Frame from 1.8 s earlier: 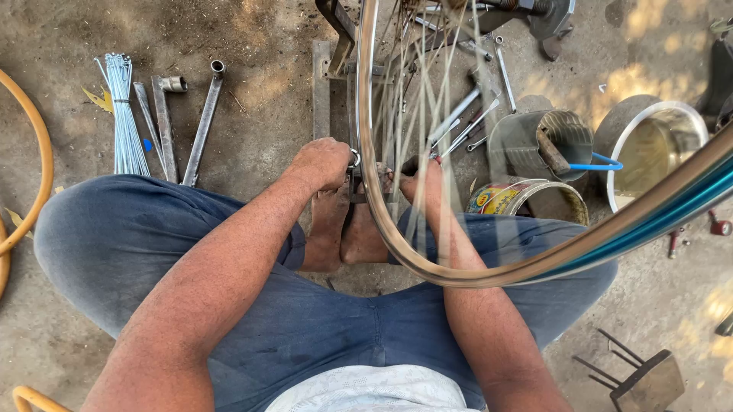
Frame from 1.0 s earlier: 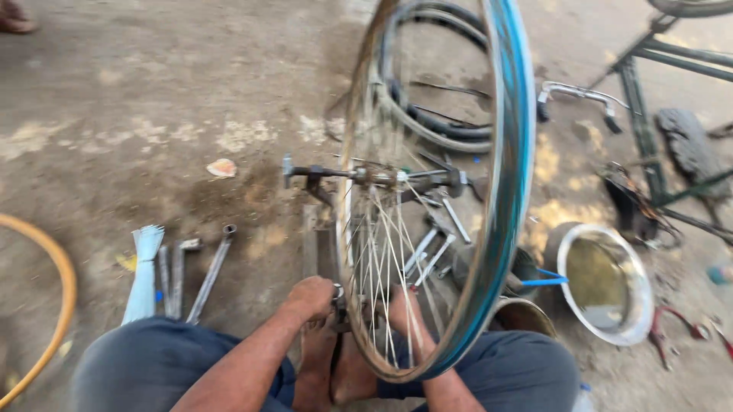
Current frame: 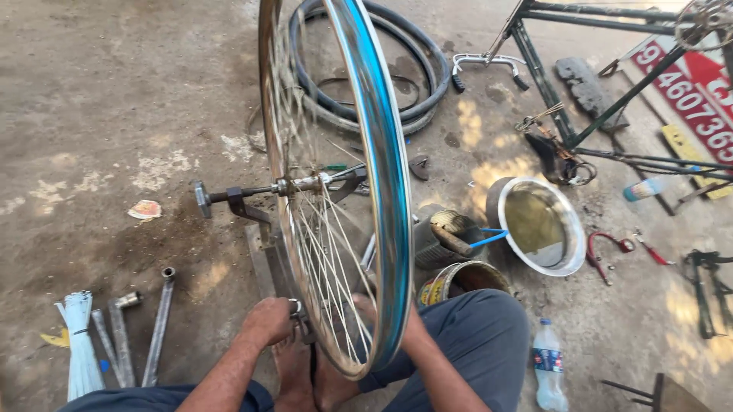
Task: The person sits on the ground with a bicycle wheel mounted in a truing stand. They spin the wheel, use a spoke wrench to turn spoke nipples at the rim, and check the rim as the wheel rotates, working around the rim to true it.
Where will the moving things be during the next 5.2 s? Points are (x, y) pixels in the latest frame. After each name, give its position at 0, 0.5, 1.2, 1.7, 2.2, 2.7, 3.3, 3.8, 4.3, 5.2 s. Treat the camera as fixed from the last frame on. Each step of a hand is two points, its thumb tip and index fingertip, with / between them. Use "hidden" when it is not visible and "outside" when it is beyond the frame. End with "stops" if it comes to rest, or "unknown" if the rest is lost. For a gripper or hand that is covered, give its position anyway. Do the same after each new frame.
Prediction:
bicycle wheel with blue rim: (338, 183) (338, 182) (345, 180) (338, 179) (380, 236) stops
right hand: (358, 300)/(367, 282) (446, 344)/(416, 285) (365, 329)/(412, 263) (359, 193)/(367, 121) (346, 387)/(351, 332) (345, 374)/(340, 349) (352, 366)/(350, 346) (351, 376)/(352, 350) stops

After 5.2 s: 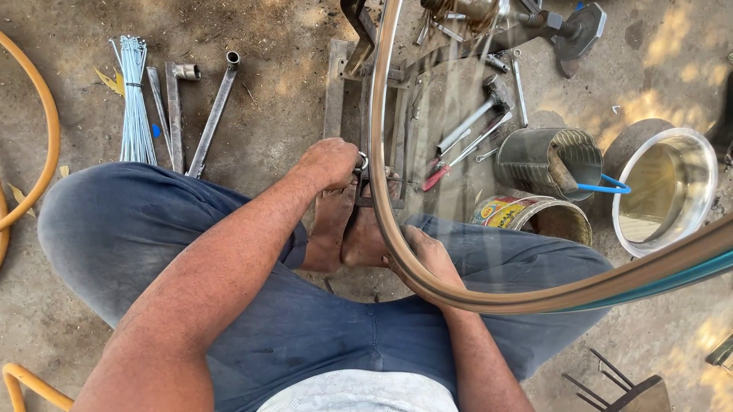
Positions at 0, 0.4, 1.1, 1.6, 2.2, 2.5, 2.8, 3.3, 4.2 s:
right hand: (384, 259)/(395, 237) (382, 259)/(394, 236) (383, 260)/(394, 234) (383, 259)/(396, 236) (383, 259)/(395, 236) (383, 260)/(395, 236) (383, 259)/(395, 234) (385, 255)/(395, 230) (401, 246)/(396, 217)

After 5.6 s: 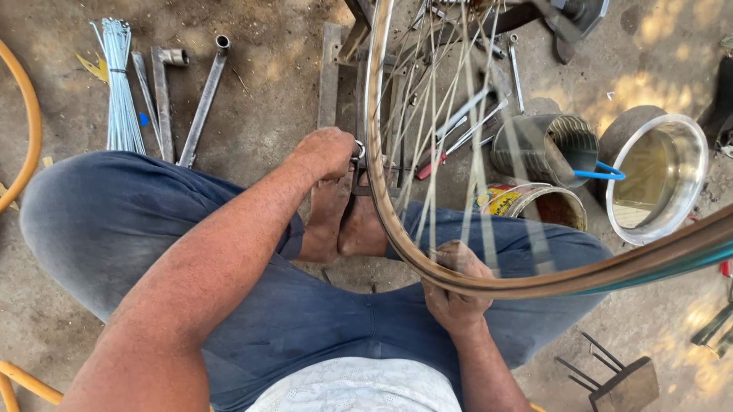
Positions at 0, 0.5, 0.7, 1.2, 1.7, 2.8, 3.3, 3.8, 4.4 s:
bicycle wheel with blue rim: (504, 120) (506, 121) (502, 122) (534, 68) (543, 44) (525, 73) (448, 102) stops
ring-shaped metal spoke wrench: (359, 149) (358, 149) (359, 148) (359, 141) (357, 141) (358, 148) (338, 154) (324, 144) (307, 133)
left hand: (331, 168)/(340, 163) (332, 163)/(340, 162) (333, 164)/(338, 162) (337, 156)/(344, 152) (338, 152)/(340, 152) (338, 161)/(342, 157) (319, 166)/(323, 162) (295, 148)/(294, 139) (294, 155)/(292, 143)
right hand: (421, 258)/(438, 250) (424, 261)/(445, 244) (425, 259)/(438, 246) (553, 185)/(569, 178) (505, 13)/outside outside (446, 222)/(425, 200) (387, 160)/(397, 152) (370, 166)/(387, 163)

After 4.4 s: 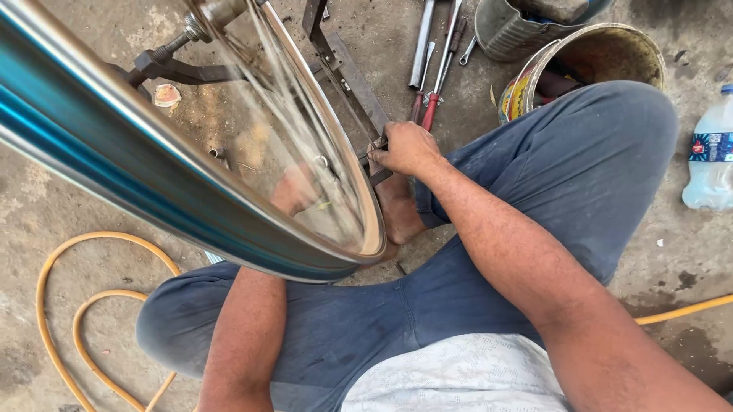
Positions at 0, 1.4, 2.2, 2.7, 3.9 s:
ring-shaped metal spoke wrench: (320, 164) (306, 157) (304, 160) (307, 159) (276, 164)
left hand: (321, 188)/(316, 179) (311, 178)/(301, 175) (316, 175)/(310, 165) (315, 177)/(308, 176) (293, 162)/(305, 161)
right hand: (373, 157)/(391, 141) (375, 136)/(392, 149) (365, 150)/(389, 152) (367, 145)/(388, 148) (368, 157)/(388, 149)

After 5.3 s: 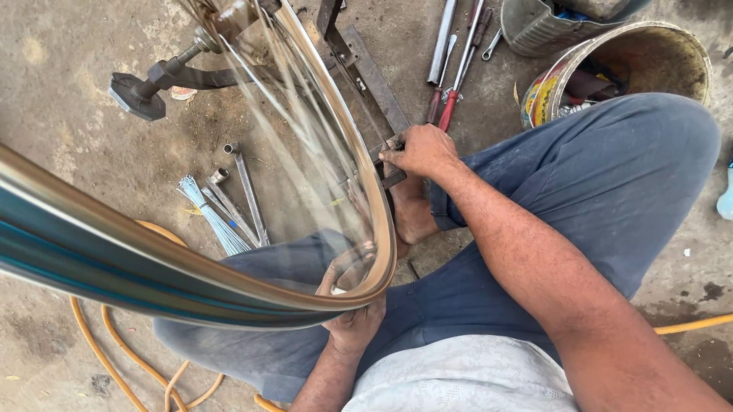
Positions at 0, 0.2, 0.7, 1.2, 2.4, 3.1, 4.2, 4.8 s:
ring-shaped metal spoke wrench: (339, 291) (341, 288) (341, 287) (343, 286) (344, 285) (345, 284) (357, 270) (250, 388)
left hand: (380, 270)/(370, 260) (380, 270)/(362, 255) (380, 271)/(368, 263) (381, 270)/(363, 256) (380, 267)/(362, 256) (384, 269)/(375, 260) (383, 260)/(380, 250) (326, 323)/(290, 296)

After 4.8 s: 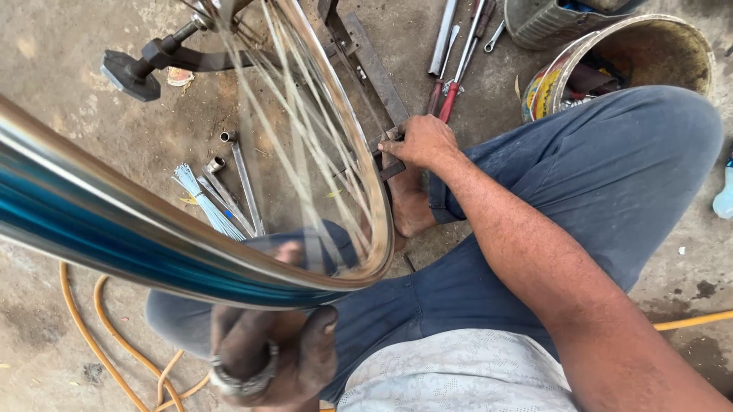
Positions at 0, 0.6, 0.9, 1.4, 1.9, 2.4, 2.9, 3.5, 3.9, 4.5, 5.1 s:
ring-shaped metal spoke wrench: (244, 373) (261, 357) (268, 351) (282, 344) (285, 342) (290, 342) (268, 356) hidden hidden (318, 322) (339, 300)
left hand: (323, 310)/(287, 281) (335, 300)/(281, 262) (339, 296)/(302, 258) (346, 288)/(313, 258) (349, 289)/(316, 260) (351, 292)/(313, 264) (338, 297)/(319, 269) (57, 178)/(105, 119) (189, 242)/(183, 210) (362, 277)/(349, 266) (373, 265)/(364, 255)

